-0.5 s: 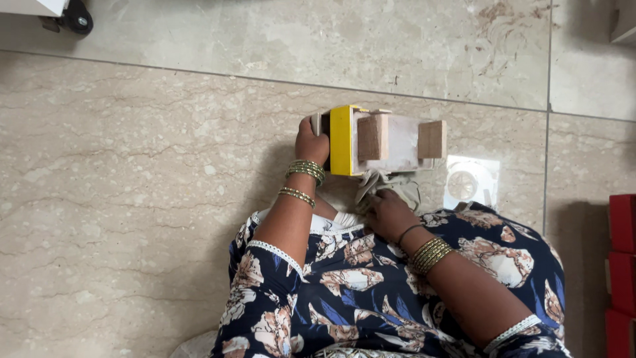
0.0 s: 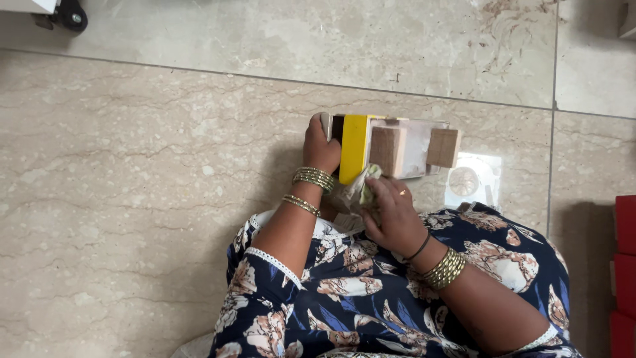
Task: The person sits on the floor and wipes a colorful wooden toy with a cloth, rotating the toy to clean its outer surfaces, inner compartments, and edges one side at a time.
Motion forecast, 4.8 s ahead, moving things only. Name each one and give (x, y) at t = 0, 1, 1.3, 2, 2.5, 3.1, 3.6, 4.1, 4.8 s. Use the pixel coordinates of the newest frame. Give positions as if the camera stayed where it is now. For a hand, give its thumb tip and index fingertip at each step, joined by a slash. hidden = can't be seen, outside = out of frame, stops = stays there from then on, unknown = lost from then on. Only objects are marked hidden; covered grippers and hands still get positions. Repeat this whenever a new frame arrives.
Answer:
off-white cleaning cloth: (358, 191) (361, 189) (361, 187) (361, 184) (364, 192) (392, 238) (620, 203) (420, 178) (461, 129)
left hand: (331, 137)/(322, 112) (337, 136)/(325, 113) (330, 133)/(321, 110) (319, 129)/(315, 109) (336, 129)/(327, 107) (348, 125)/(340, 102) (355, 134)/(353, 114) (359, 131)/(346, 103) (345, 136)/(330, 104)
right hand: (369, 208)/(370, 180) (379, 197)/(378, 182) (369, 198)/(370, 191) (375, 194)/(369, 177) (379, 193)/(375, 181) (413, 239)/(396, 234) (543, 229)/(559, 219) (440, 182)/(450, 166) (462, 126)/(468, 121)

